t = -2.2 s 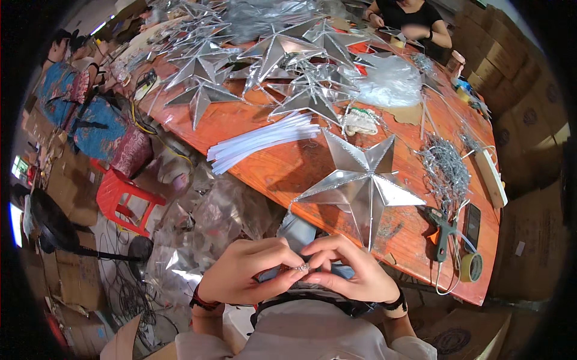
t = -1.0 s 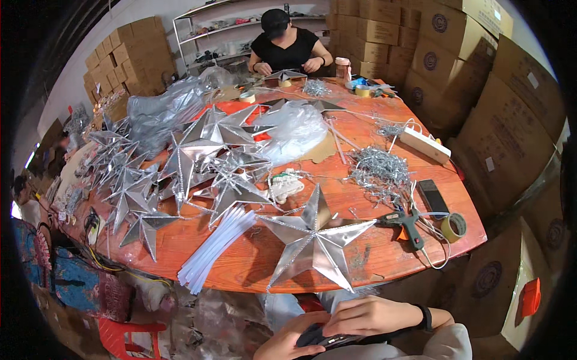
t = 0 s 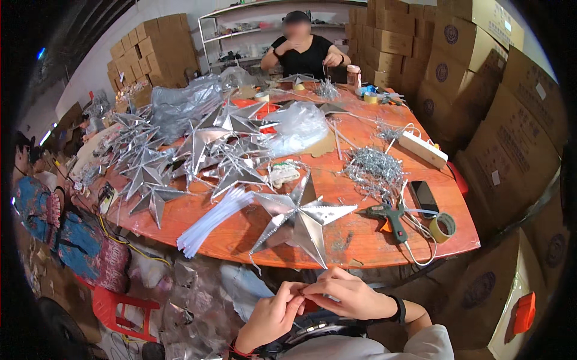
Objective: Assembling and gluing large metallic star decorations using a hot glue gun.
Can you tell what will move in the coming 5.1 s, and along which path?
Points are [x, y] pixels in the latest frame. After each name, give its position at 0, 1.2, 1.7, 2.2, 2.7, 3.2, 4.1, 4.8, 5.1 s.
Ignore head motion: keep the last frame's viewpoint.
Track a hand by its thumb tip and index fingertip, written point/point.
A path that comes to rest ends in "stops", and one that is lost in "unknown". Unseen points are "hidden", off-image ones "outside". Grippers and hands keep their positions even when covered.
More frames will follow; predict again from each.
thin silver tinsel strip: [302, 294] [295, 288] [312, 290] [314, 286] [315, 262] [324, 255] stops
left hand: [301, 299]/[302, 285] [296, 292]/[293, 291] [313, 297]/[308, 295] [311, 295]/[308, 298] [306, 311]/[304, 314] [343, 313]/[342, 312] [344, 308]/[346, 307] stops
right hand: [313, 301]/[307, 290] [302, 296]/[299, 285] [321, 296]/[320, 284] [328, 287]/[325, 278] [333, 229]/[329, 218] [312, 217]/[309, 208] [309, 219]/[306, 209] [318, 228]/[309, 215] [317, 228]/[310, 216]

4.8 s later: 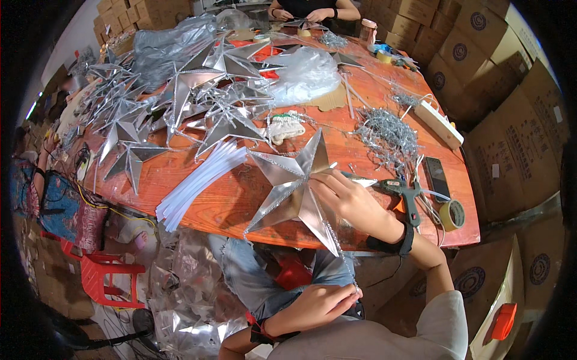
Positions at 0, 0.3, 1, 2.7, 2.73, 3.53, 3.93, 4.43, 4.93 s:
silver metallic star with tinsel trim: [306, 180] [306, 180] [306, 180] [306, 180] [306, 180] [308, 179] [299, 181] [164, 49] [204, 48]
thin silver tinsel strip: [332, 234] [332, 235] [330, 238] [319, 224] [319, 224] [320, 223] [308, 234] hidden hidden
left hand: [354, 299]/[357, 294] [352, 300]/[354, 296] [347, 298]/[346, 296] [236, 273]/[238, 266] [228, 267]/[231, 259] [285, 228]/[284, 179] [278, 230]/[266, 179] [145, 103]/[118, 75] [189, 79]/[177, 42]
right hand: [328, 202]/[319, 185] [327, 202]/[320, 186] [326, 202]/[318, 186] [376, 203]/[382, 199] [377, 209]/[382, 205] [371, 226]/[374, 229] [372, 227]/[377, 227] [379, 227]/[381, 228] [377, 224]/[377, 228]

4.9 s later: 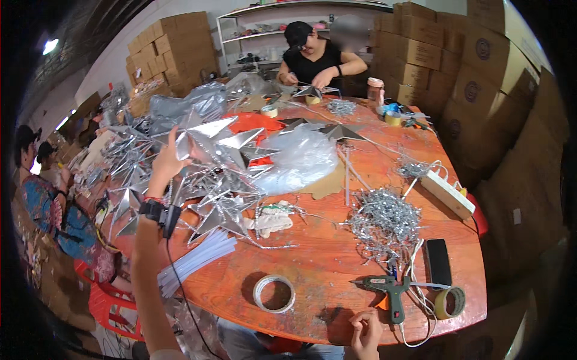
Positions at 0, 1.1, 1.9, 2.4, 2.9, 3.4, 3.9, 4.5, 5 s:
left hand: [189, 163]/[176, 126] [190, 166]/[175, 127] [182, 153]/[170, 126] [171, 155]/[168, 123] [107, 118]/[126, 98] [136, 221]/[194, 200] [119, 314]/[128, 303] [216, 340]/[217, 337] [223, 327]/[218, 321]
right hand: [357, 318]/[357, 321] [343, 321]/[348, 321] [342, 323]/[347, 319] [345, 318]/[347, 316] [347, 315]/[352, 312] [347, 313]/[353, 310] [371, 306]/[373, 308] [377, 299]/[380, 295] [390, 301]/[397, 293]

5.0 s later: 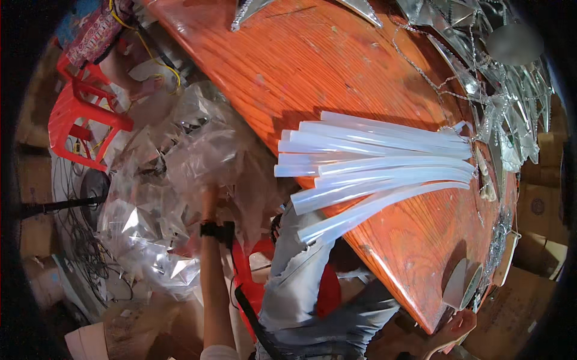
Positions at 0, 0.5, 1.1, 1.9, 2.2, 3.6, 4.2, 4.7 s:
plain silver metallic star: hidden hidden hidden [166, 215] [164, 192] [187, 206] [175, 273] [177, 309]
left hand: [216, 192]/[215, 181] [212, 183]/[209, 169] [182, 238]/[182, 236] [155, 200]/[146, 190] [184, 213]/[178, 212] [160, 219]/[157, 216] [131, 269]/[131, 266] [132, 280]/[130, 277]
right hand: [461, 312]/[469, 310] [464, 309]/[470, 311] [448, 314]/[454, 309] [449, 307]/[453, 302] [449, 304]/[452, 300] [446, 305]/[451, 300] [451, 302]/[457, 297] [446, 304]/[452, 301]

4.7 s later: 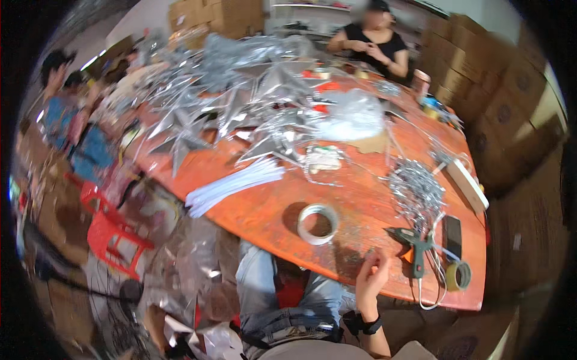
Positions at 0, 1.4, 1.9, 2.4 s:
plain silver metallic star: [192, 335] [308, 211] [317, 217] [321, 212]
left hand: [159, 308]/[159, 309] [238, 213]/[249, 222] [257, 199]/[267, 206] [257, 196]/[265, 198]
right hand: [371, 257]/[375, 251] [372, 257]/[373, 244] [374, 278]/[378, 275] [446, 324]/[455, 320]

